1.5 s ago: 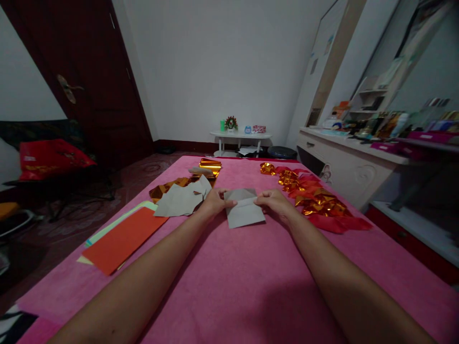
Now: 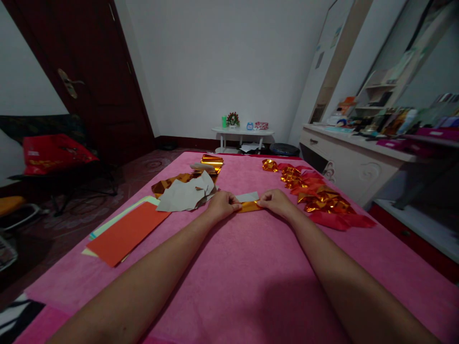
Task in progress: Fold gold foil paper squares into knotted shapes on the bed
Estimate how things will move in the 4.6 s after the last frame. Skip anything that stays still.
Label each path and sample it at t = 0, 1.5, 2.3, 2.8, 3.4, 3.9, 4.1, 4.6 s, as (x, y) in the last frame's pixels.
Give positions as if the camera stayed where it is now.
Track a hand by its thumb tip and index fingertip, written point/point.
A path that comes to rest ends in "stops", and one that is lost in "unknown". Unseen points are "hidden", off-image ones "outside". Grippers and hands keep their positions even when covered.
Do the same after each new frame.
gold foil paper square with grey backing: (247, 202) (249, 196) (250, 196) (249, 194) (244, 190) (240, 190) (239, 193) (249, 195)
left hand: (241, 206)/(237, 208) (246, 197)/(244, 197) (249, 203)/(248, 192) (243, 193)/(240, 197) (237, 188)/(235, 191) (236, 186)/(232, 192) (230, 184)/(228, 194) (241, 206)/(251, 204)
right hand: (258, 203)/(263, 207) (250, 197)/(247, 192) (250, 196)/(251, 195) (248, 199)/(247, 194) (248, 194)/(251, 201) (245, 195)/(247, 201) (244, 203)/(248, 209) (252, 203)/(254, 207)

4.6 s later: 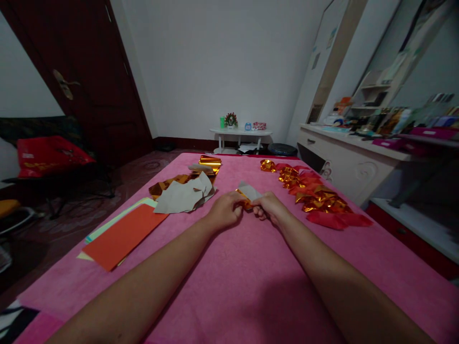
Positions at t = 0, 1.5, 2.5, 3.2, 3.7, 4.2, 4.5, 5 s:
gold foil paper square with grey backing: (247, 196) (248, 197) (247, 198) (247, 197) (249, 197) (248, 186) (244, 185) (238, 184)
left hand: (239, 207)/(249, 205) (247, 205)/(247, 206) (249, 208)/(245, 206) (245, 205)/(243, 209) (248, 206)/(243, 203) (246, 193)/(242, 190) (243, 191)/(239, 201) (240, 191)/(235, 195)
right hand: (250, 204)/(252, 207) (255, 206)/(256, 208) (255, 207)/(255, 201) (254, 206)/(256, 198) (250, 206)/(256, 206) (248, 193)/(251, 193) (244, 193)/(250, 196) (254, 185)/(248, 189)

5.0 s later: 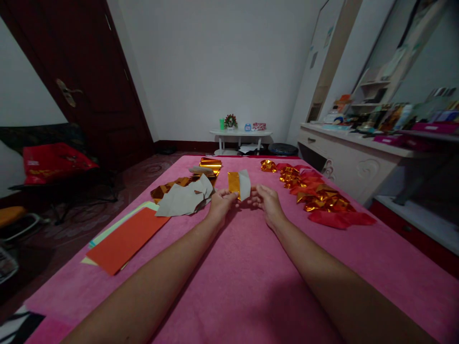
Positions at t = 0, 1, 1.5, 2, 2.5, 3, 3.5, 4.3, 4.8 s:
gold foil paper square with grey backing: (239, 185) (246, 185) (245, 186) (233, 184) (231, 183) (233, 184) (250, 194) (253, 214) (241, 209)
left hand: (240, 192)/(235, 196) (246, 195)/(240, 195) (249, 197)/(246, 199) (241, 192)/(239, 193) (241, 190)/(238, 194) (244, 192)/(240, 196) (248, 201)/(242, 204) (250, 205)/(245, 209) (240, 199)/(237, 202)
right hand: (255, 185)/(249, 190) (245, 198)/(248, 189) (245, 201)/(256, 176) (242, 198)/(245, 188) (237, 200)/(240, 207) (238, 200)/(239, 208) (250, 194)/(250, 193) (246, 199)/(248, 203) (255, 199)/(251, 193)

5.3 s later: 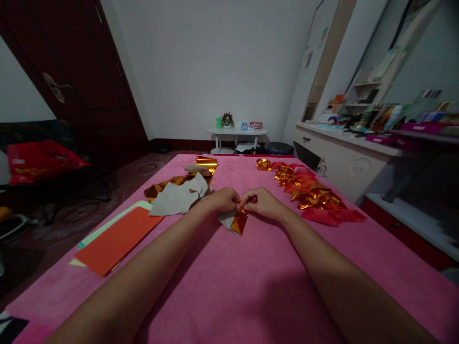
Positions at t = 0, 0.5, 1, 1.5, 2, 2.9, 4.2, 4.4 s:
gold foil paper square with grey backing: (236, 219) (238, 215) (237, 214) (236, 209) (235, 210) (237, 208) (242, 211) (242, 211)
left hand: (239, 207)/(236, 209) (240, 205)/(241, 199) (236, 225)/(238, 220) (232, 217)/(233, 220) (235, 217)/(233, 220) (236, 220)/(232, 194) (236, 221)/(245, 221) (238, 224)/(247, 221)
right hand: (245, 207)/(241, 208) (247, 215)/(241, 215) (249, 226)/(241, 218) (242, 218)/(241, 219) (241, 219)/(241, 217) (242, 219)/(241, 191) (248, 210)/(248, 201) (249, 211)/(250, 207)

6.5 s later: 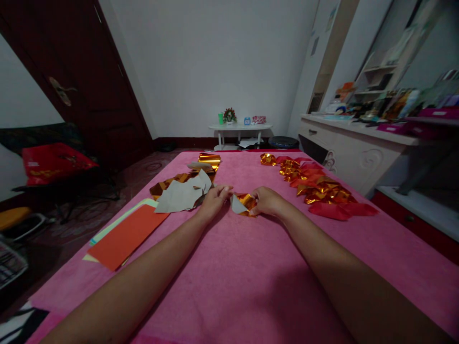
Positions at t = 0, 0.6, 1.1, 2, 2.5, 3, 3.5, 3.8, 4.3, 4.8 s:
gold foil paper square with grey backing: (243, 204) (236, 196) (235, 190) (239, 190) (237, 194) (238, 204) (239, 203) (239, 203) (239, 200) (237, 199)
left hand: (231, 187)/(234, 188) (234, 191)/(232, 193) (228, 187)/(227, 191) (229, 191)/(233, 190) (232, 193)/(231, 192) (231, 203)/(229, 204) (229, 210)/(235, 208) (237, 215)/(236, 209) (232, 204)/(234, 204) (230, 200)/(229, 199)
right hand: (252, 216)/(249, 207) (246, 200)/(247, 197) (245, 189)/(246, 185) (250, 190)/(247, 186) (248, 193)/(244, 191) (250, 204)/(244, 204) (252, 208)/(244, 205) (250, 210)/(245, 205) (248, 200)/(247, 202) (247, 198)/(250, 201)

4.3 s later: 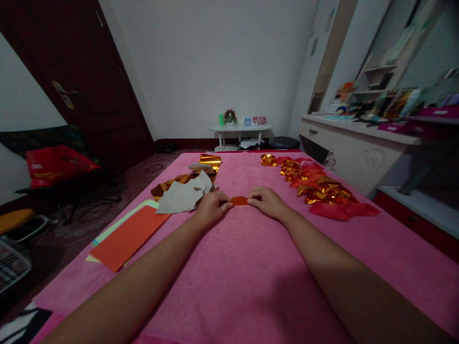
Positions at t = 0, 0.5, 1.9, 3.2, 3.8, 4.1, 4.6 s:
left hand: (233, 204)/(234, 205) (231, 200)/(230, 200) (234, 194)/(230, 206) (232, 193)/(229, 201) (236, 197)/(235, 187) (233, 200)/(235, 192) (229, 196)/(232, 195)
right hand: (249, 200)/(248, 203) (248, 199)/(251, 201) (237, 199)/(245, 208) (241, 196)/(248, 206) (250, 191)/(255, 201) (249, 191)/(253, 200) (240, 196)/(243, 193)

